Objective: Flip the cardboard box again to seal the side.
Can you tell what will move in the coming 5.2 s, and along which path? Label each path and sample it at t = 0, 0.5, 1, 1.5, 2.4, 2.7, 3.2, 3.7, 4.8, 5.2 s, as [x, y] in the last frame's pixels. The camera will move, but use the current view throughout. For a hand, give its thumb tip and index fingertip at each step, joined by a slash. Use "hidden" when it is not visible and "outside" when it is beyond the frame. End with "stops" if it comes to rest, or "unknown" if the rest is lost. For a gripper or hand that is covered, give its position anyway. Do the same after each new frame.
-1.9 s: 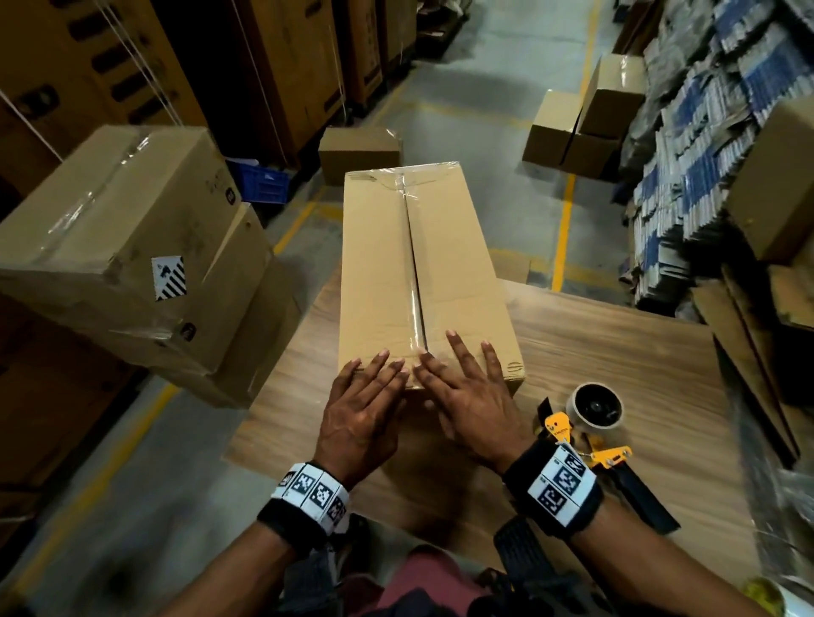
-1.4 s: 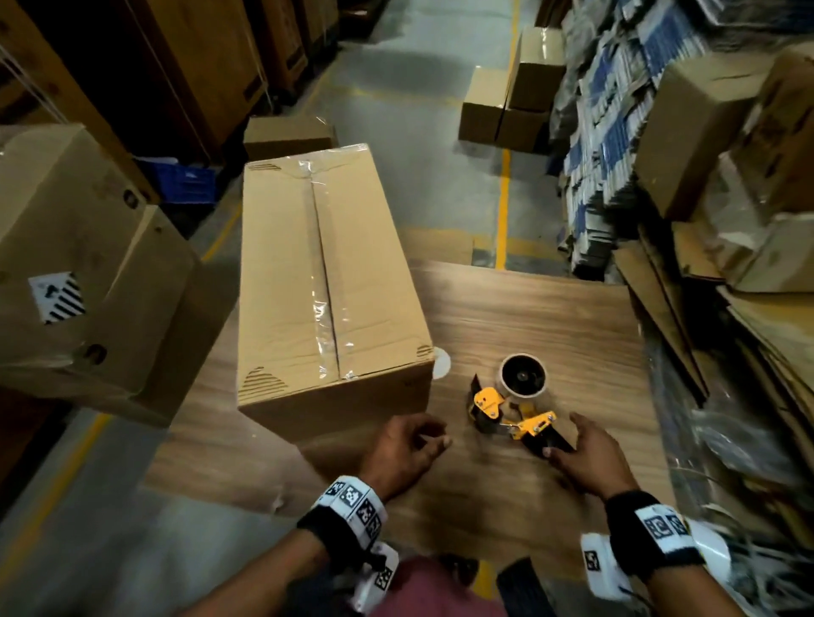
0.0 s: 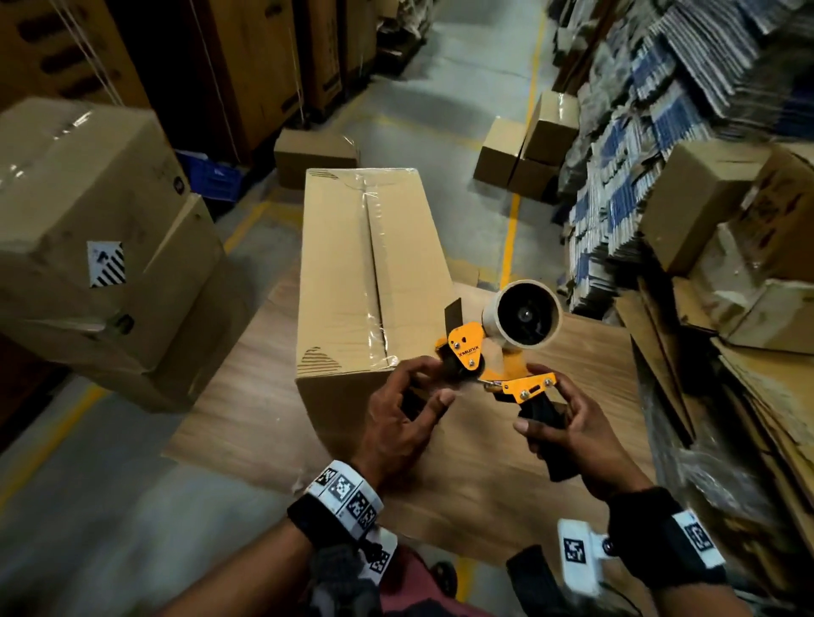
orange and black tape dispenser: [511, 363] [447, 336] [408, 321] [382, 345] [391, 336] [391, 342] [393, 334] [395, 328] [532, 321] [532, 332]
left hand: [444, 391]/[438, 365] [359, 390]/[375, 364] [350, 370]/[355, 369] [311, 402]/[316, 398] [264, 365]/[256, 378] [271, 371]/[265, 384] [279, 382]/[275, 393] [298, 377]/[294, 400] [357, 422]/[340, 354] [356, 423]/[341, 355]
right hand: [514, 428]/[526, 364] [459, 407]/[477, 331] [434, 384]/[438, 304] [427, 400]/[417, 359] [437, 374]/[431, 342] [439, 374]/[430, 337] [436, 364]/[426, 332] [438, 366]/[427, 337] [551, 351]/[548, 314] [562, 372]/[554, 344]

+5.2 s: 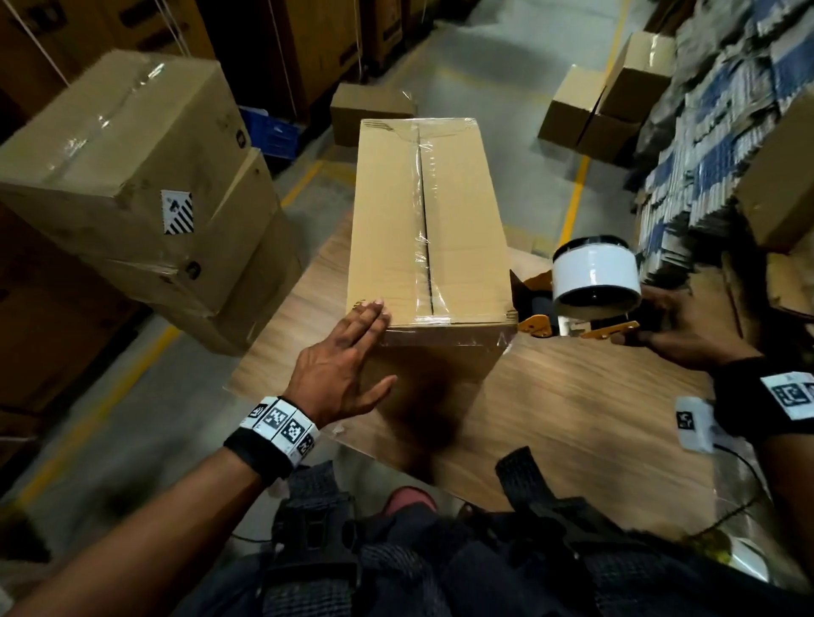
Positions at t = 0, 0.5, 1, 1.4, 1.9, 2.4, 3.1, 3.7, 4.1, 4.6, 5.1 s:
orange and black tape dispenser: [589, 299] [583, 308] [624, 317] [606, 322] [547, 355] [573, 370] [578, 377] stops
left hand: [396, 375]/[385, 308] [498, 383]/[488, 307] [511, 381]/[503, 311] [514, 376]/[503, 311] [514, 376]/[502, 311] [519, 376]/[508, 315] [535, 374]/[517, 315] [492, 309]/[505, 313] [489, 314]/[501, 313] stops
right hand: [619, 344]/[613, 314] [607, 348]/[605, 328] [663, 348]/[657, 335] [651, 356]/[633, 337] [613, 379]/[601, 365] [587, 411]/[604, 412] [520, 345]/[523, 308] [510, 331]/[519, 313] [531, 336]/[534, 330] [530, 308]/[529, 306] [506, 326]/[513, 325]

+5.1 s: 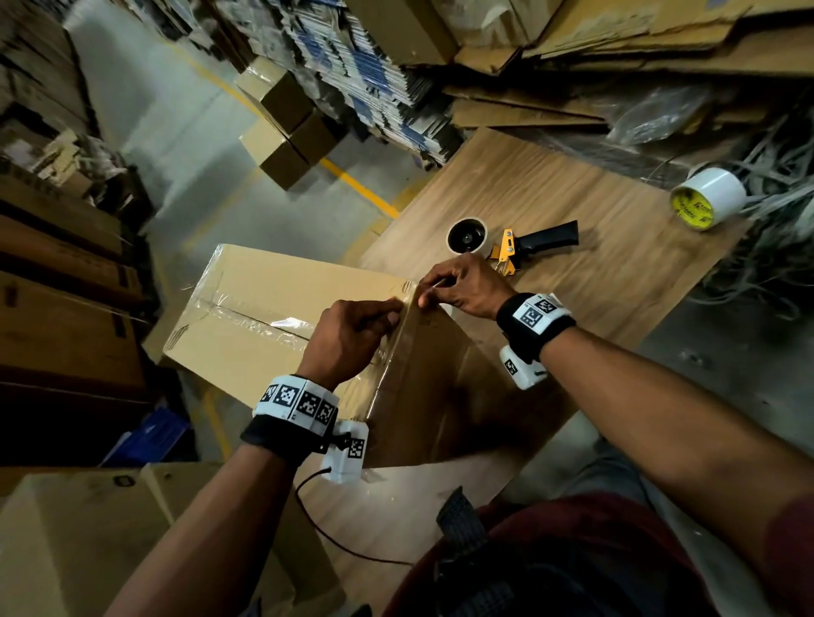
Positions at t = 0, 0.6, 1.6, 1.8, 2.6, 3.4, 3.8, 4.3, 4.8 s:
left hand: [392, 313]/[396, 302] [396, 318]/[400, 302] [361, 506]/[343, 411] [356, 473]/[343, 408] [362, 466]/[326, 403] [357, 440]/[339, 409] [363, 409]/[341, 371] [391, 374]/[370, 340] [375, 374]/[336, 349]
right hand: [416, 301]/[419, 294] [416, 361]/[434, 307] [384, 377]/[371, 291] [377, 394]/[355, 317] [357, 441]/[330, 367] [391, 423]/[340, 379] [406, 354]/[426, 287] [412, 388]/[415, 315] [421, 310]/[400, 287]

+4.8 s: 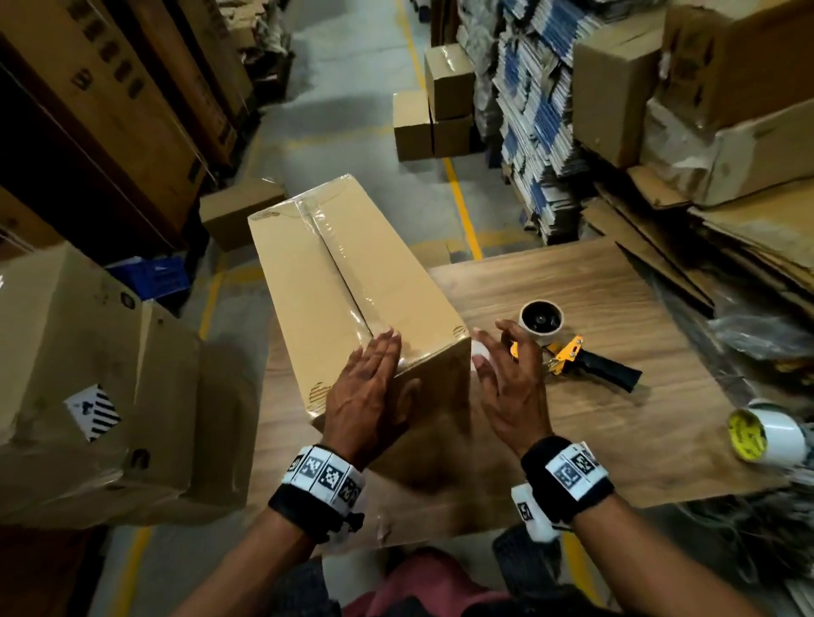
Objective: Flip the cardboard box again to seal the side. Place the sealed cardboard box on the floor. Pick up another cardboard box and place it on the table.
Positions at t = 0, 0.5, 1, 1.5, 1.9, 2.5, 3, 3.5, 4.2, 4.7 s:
tan cardboard box: [360, 308] [361, 301] [349, 311] [69, 243] outside outside outside outside stops
left hand: [414, 380]/[394, 336] [412, 381]/[383, 339] [316, 365]/[310, 376] outside outside outside outside [36, 387]/[34, 382] [602, 215]/[603, 212] [683, 21]/[671, 38]
right hand: [482, 357]/[479, 327] [458, 344]/[462, 304] [421, 310]/[415, 303] [149, 226]/[163, 218] outside outside outside [83, 344]/[83, 339] [796, 204]/[782, 208] outside

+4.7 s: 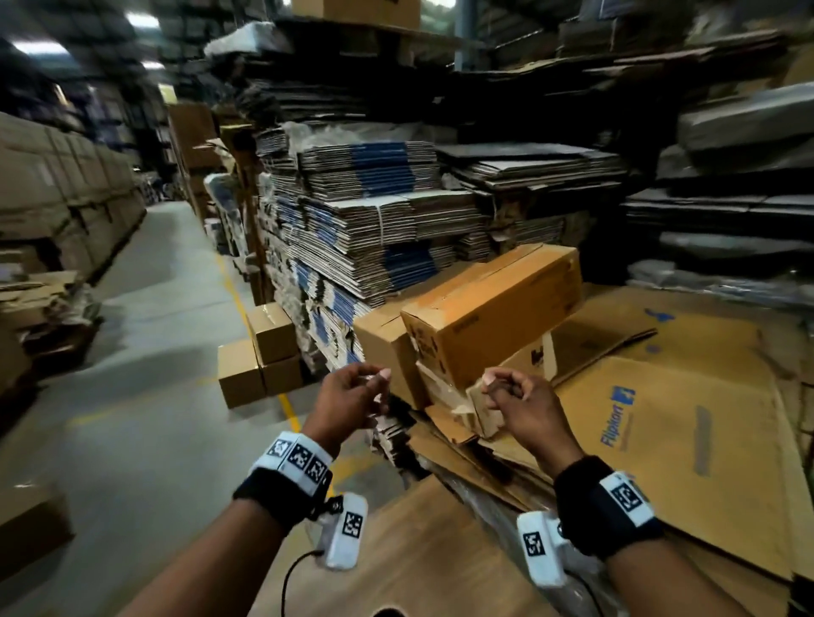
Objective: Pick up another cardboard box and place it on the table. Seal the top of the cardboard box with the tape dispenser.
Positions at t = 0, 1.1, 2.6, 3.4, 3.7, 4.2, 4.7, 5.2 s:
orange and black tape dispenser: outside outside outside outside outside [418, 585] outside outside
orange-brown cardboard box: [493, 312] [503, 306] outside outside outside outside outside outside
left hand: [387, 370]/[386, 376] [428, 325]/[413, 336] outside outside outside outside outside outside
right hand: [486, 373]/[485, 369] [474, 324]/[483, 296] outside outside outside outside outside outside

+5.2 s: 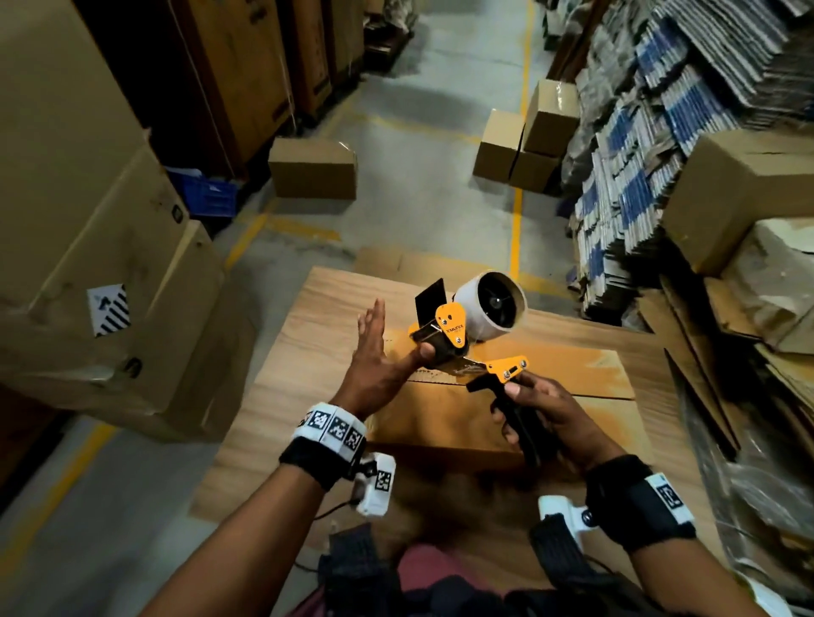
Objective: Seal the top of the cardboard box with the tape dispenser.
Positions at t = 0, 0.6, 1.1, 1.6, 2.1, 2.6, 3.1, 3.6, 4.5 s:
orange and black tape dispenser: [481, 341] [441, 330] [446, 319] [444, 325] [450, 325] [450, 327] [441, 338] [430, 350] [421, 364]
left hand: [430, 346]/[379, 297] [386, 375]/[378, 352] [389, 381]/[390, 363] [384, 347]/[381, 342] [395, 357]/[390, 345] [381, 356]/[402, 363] [381, 382]/[381, 374] [347, 365]/[342, 367] [364, 371]/[362, 385]
right hand: [507, 386]/[492, 384] [471, 369]/[466, 367] [473, 362]/[469, 355] [473, 366]/[469, 362] [481, 366]/[472, 361] [480, 366]/[475, 360] [483, 382]/[490, 364] [481, 384]/[488, 359] [473, 393]/[478, 370]

